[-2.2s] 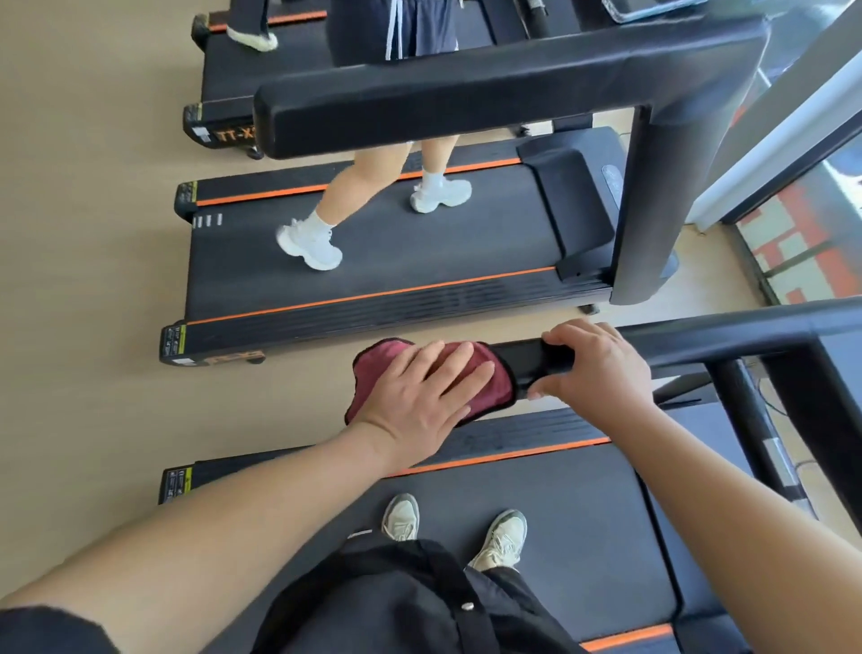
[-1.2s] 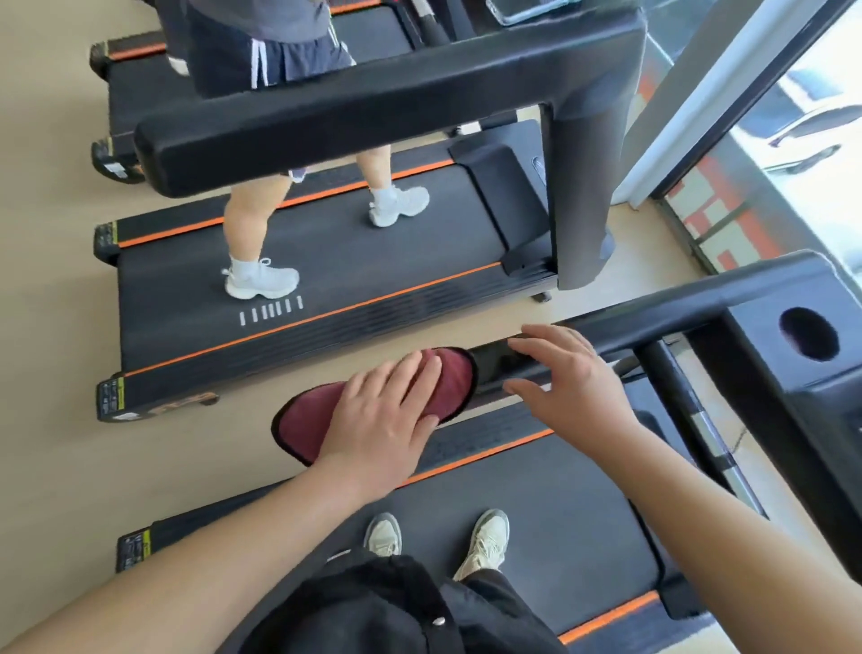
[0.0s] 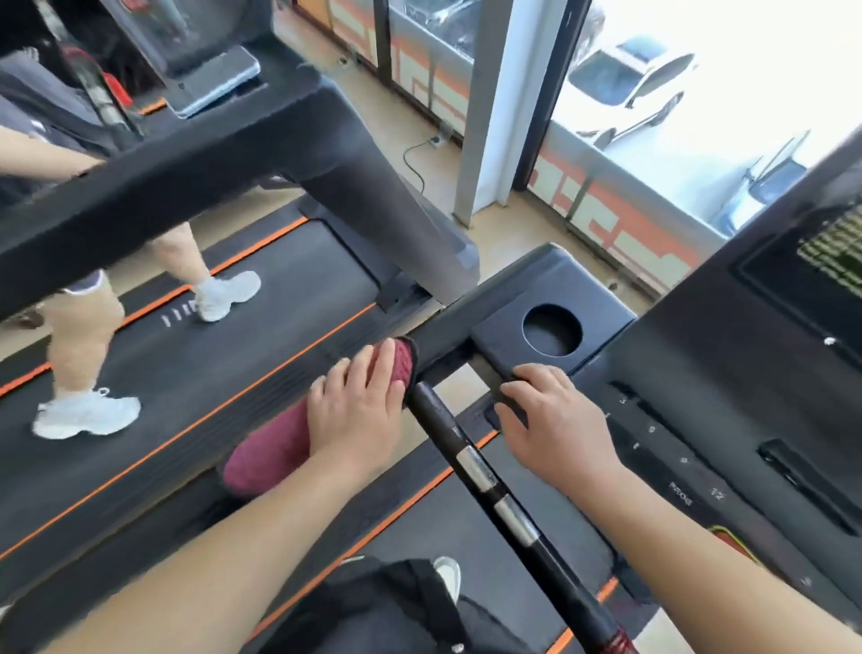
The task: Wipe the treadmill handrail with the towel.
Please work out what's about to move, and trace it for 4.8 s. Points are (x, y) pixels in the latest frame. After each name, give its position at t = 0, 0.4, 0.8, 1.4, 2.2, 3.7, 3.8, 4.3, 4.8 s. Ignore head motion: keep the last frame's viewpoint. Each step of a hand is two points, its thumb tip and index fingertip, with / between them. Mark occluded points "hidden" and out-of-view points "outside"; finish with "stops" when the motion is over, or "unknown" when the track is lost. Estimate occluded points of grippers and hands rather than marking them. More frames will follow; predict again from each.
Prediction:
maroon towel with black trim: (310, 421) (396, 368) (468, 318) (529, 303) (431, 350) (461, 432) (424, 429) (437, 439) (445, 452)
left hand: (391, 381)/(382, 346) (455, 371)/(453, 333) (522, 331)/(521, 290) (580, 372)/(602, 340) (451, 394)/(450, 397) (462, 438)/(460, 425) (490, 462)/(472, 460) (506, 494)/(501, 473) (514, 512)/(511, 504)
right hand: (510, 408)/(511, 403) (543, 392)/(548, 388) (590, 372)/(589, 370) (614, 392)/(613, 385) (502, 447)/(505, 438) (529, 567)/(556, 562) (527, 567)/(556, 560) (527, 563)/(557, 560) (533, 568)/(559, 563)

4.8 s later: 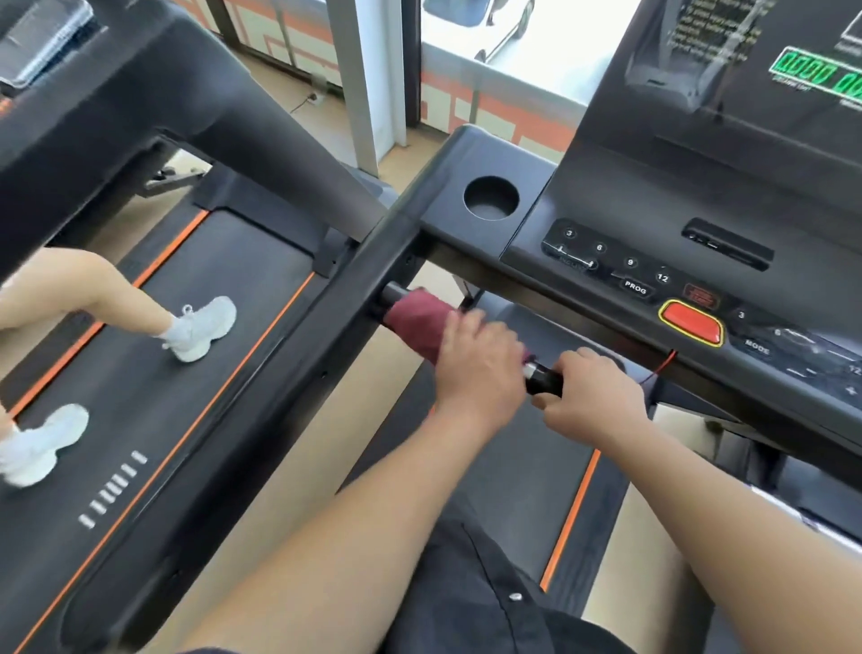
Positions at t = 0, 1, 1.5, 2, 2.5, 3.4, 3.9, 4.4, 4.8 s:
maroon towel with black trim: (434, 330) (445, 332) (455, 325) (395, 305) (439, 326) (525, 361) (533, 374) (553, 375) (569, 379)
left hand: (510, 350)/(505, 355) (485, 363)/(492, 324) (450, 324)/(449, 327) (455, 311)/(447, 323) (508, 345)/(502, 351) (558, 369)/(543, 373) (597, 406)/(594, 393) (620, 428)/(603, 409) (594, 446)/(596, 406)
right hand: (540, 392)/(559, 380) (511, 379)/(531, 368) (512, 381)/(535, 376) (564, 412)/(577, 390) (571, 412)/(581, 396) (633, 446)/(649, 429) stops

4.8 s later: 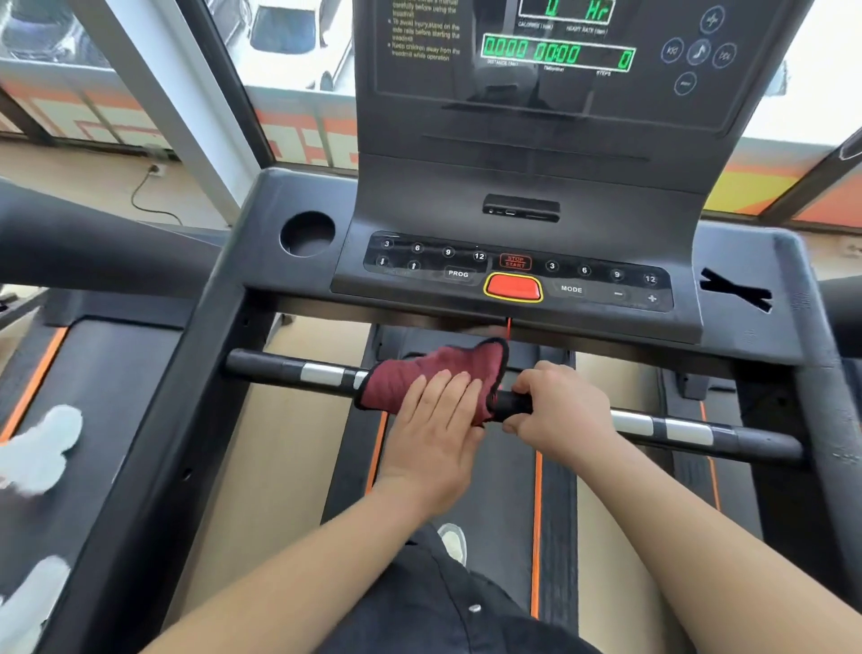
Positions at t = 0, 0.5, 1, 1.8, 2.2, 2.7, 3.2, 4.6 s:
maroon towel with black trim: (431, 378) (429, 387) (414, 387) (277, 355) (310, 358) (396, 370) (441, 382) (516, 401)
left hand: (470, 431)/(464, 391) (478, 434)/(466, 385) (463, 408)/(458, 393) (302, 367)/(301, 372) (285, 373)/(291, 358) (422, 383)/(418, 390) (475, 394)/(473, 397) (599, 407)/(569, 399)
right hand: (503, 418)/(513, 393) (501, 419)/(513, 389) (503, 418)/(511, 389) (405, 400)/(422, 383) (406, 400)/(422, 378) (525, 428)/(543, 389) (537, 417)/(548, 392) (612, 438)/(615, 412)

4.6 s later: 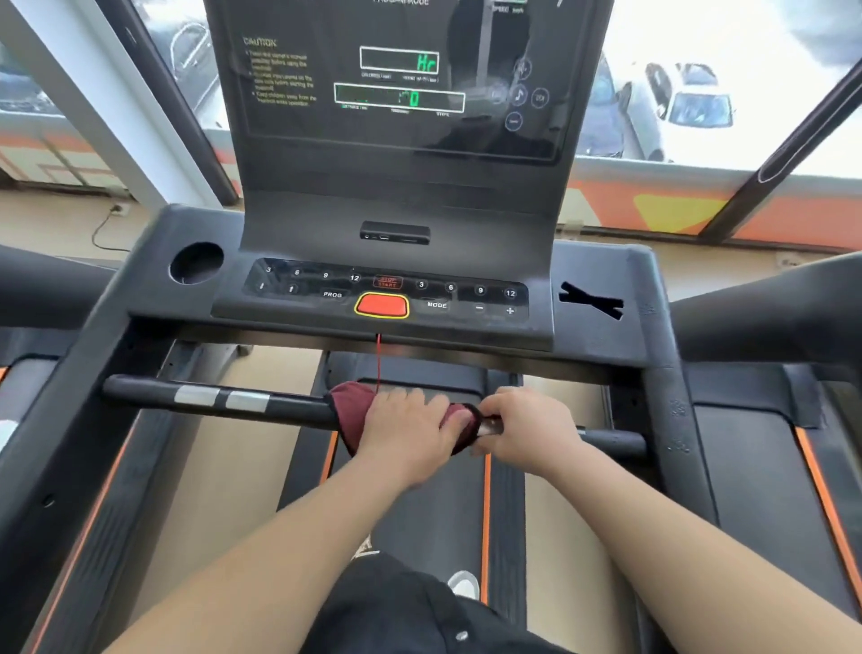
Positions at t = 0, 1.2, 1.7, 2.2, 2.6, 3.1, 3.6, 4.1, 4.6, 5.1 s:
maroon towel with black trim: (384, 411) (385, 409) (397, 417) (429, 427) (399, 339) (439, 420) (436, 448) (467, 457) (482, 459) (493, 461)
left hand: (457, 413)/(440, 408) (441, 401)/(428, 407) (433, 401)/(424, 405) (410, 438)/(420, 404) (410, 286)/(400, 295) (468, 464)/(462, 410) (459, 446)/(448, 426) (500, 411)/(486, 412) (536, 441)/(521, 427) (524, 452)/(511, 433)
right hand: (470, 442)/(479, 418) (470, 440)/(477, 416) (469, 440)/(477, 417) (492, 438)/(505, 430) (492, 440)/(509, 431) (491, 438)/(506, 422) (491, 437)/(504, 416) (546, 450)/(552, 429) (556, 448)/(556, 434) (559, 441)/(553, 429)

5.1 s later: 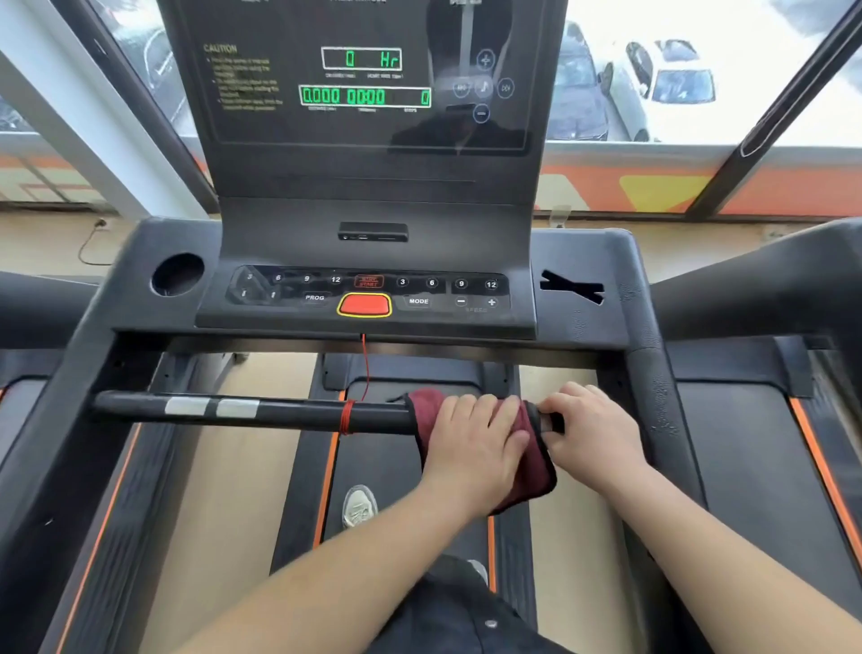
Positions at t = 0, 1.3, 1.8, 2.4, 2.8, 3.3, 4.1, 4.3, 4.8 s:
maroon towel with black trim: (482, 452) (462, 411) (530, 414) (569, 452) (542, 417) (544, 421) (569, 436) (557, 414) (547, 419)
left hand: (512, 441)/(499, 423) (530, 424)/(517, 408) (603, 432)/(594, 409) (611, 393)/(601, 406) (630, 433)/(609, 418) (620, 443)/(599, 412) (594, 402)/(591, 405) (620, 461)/(603, 420) (583, 444)/(586, 427)
right hand: (546, 427)/(540, 416) (542, 444)/(550, 433) (657, 450)/(689, 452) (655, 447)/(689, 442) (654, 445)/(690, 441) (654, 445)/(693, 437) (654, 447)/(689, 440) (652, 445)/(690, 437) (663, 449)/(693, 420)

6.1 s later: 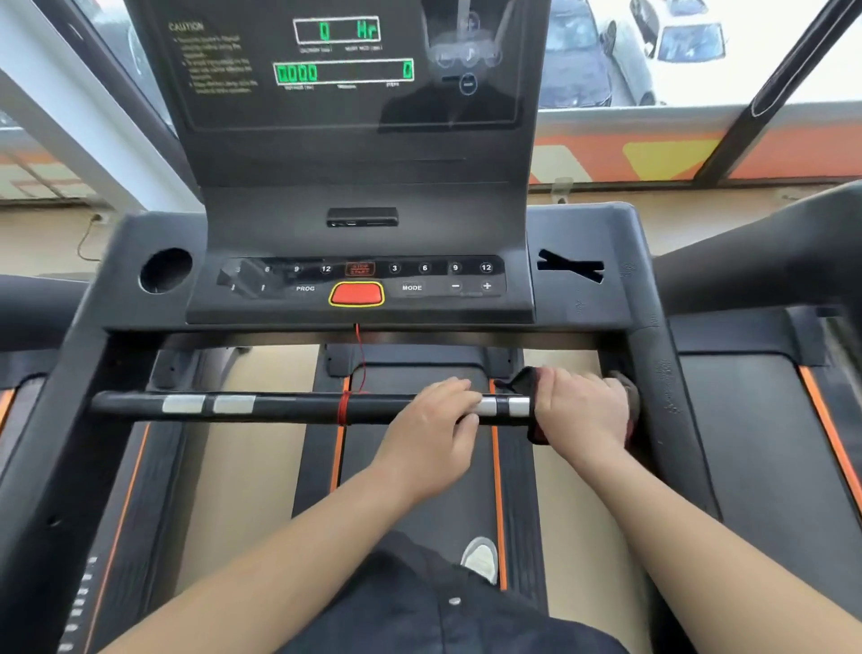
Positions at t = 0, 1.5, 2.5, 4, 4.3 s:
maroon towel with black trim: (572, 402) (465, 402) (243, 399) (238, 396) (260, 380)
left hand: (469, 418)/(478, 400) (306, 430)/(325, 421) (142, 435)/(160, 432) (157, 426)/(174, 423) (279, 403)/(288, 394)
right hand: (553, 379)/(554, 405) (430, 381)/(441, 404) (216, 409)/(251, 404) (228, 401)/(248, 395) (285, 362)/(258, 358)

